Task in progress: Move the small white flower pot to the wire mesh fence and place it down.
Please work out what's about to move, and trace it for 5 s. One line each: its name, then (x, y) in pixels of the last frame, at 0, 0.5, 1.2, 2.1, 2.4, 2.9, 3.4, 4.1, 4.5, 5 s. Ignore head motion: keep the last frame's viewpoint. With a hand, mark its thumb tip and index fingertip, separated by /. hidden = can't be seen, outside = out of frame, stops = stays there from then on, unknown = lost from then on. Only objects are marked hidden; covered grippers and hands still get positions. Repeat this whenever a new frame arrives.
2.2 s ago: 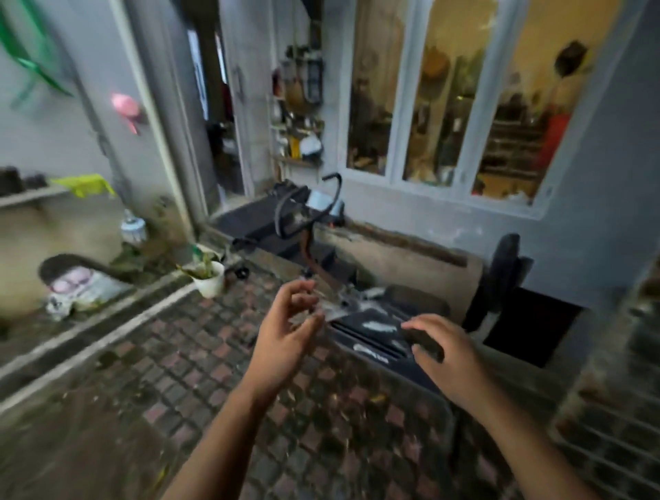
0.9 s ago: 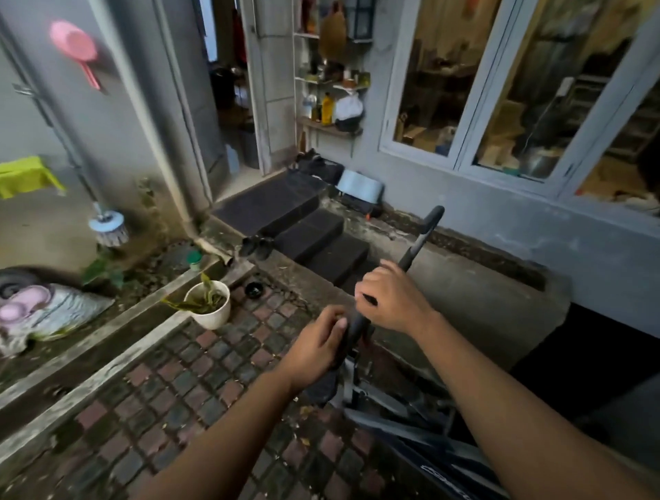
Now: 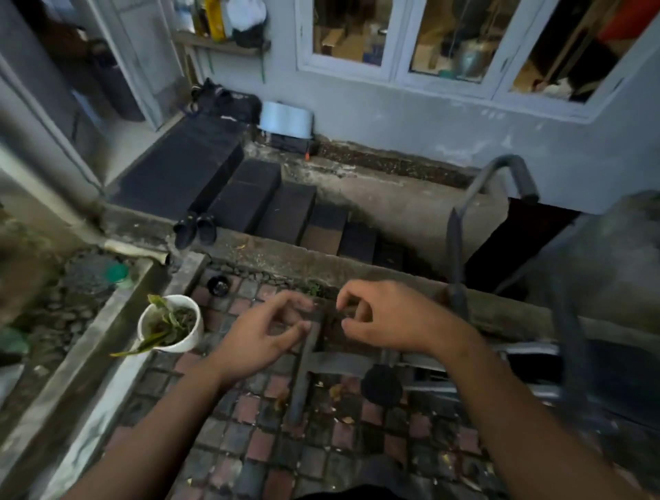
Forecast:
small white flower pot with snake plant: (171, 325) (171, 325) (171, 319) (175, 332) (176, 332) (173, 336) (163, 327) (145, 315) (146, 318) (123, 285)
left hand: (311, 325)/(314, 304) (171, 308)/(159, 299) (177, 343)/(174, 342) (172, 354)/(162, 351) (182, 351)/(163, 349) (178, 360)/(162, 361) (166, 351)/(133, 349) (146, 361)/(109, 344) (168, 356)/(109, 350) (117, 339)/(32, 310)
right hand: (339, 321)/(337, 311) (197, 308)/(197, 293) (202, 339)/(205, 332) (198, 336)/(202, 322) (196, 347)/(200, 321) (195, 345)/(197, 327) (188, 343)/(190, 318) (181, 342)/(177, 309) (178, 337)/(174, 309) (124, 299)/(136, 267)

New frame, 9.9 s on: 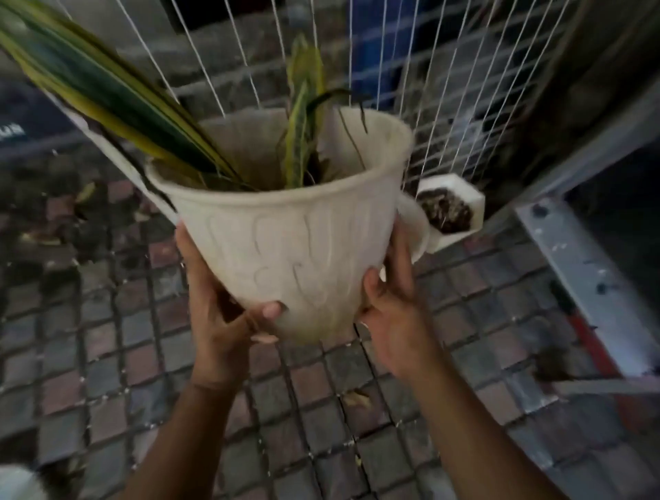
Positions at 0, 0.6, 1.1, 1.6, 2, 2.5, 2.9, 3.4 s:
small white flower pot with snake plant: (289, 227) (285, 300) (293, 296) (294, 296) (284, 300) stops
left hand: (288, 304)/(208, 216) (284, 333)/(245, 291) (293, 331)/(265, 292) (262, 302)/(261, 293) (257, 316)/(257, 305) (261, 316)/(254, 302) (267, 315)/(242, 292) (273, 324)/(242, 304)
right hand: (354, 268)/(388, 214) (319, 319)/(330, 286) (318, 299)/(325, 286) (313, 300)/(335, 278) (312, 297)/(322, 266) (319, 287)/(317, 267) (311, 307)/(317, 278) (306, 309)/(318, 281)

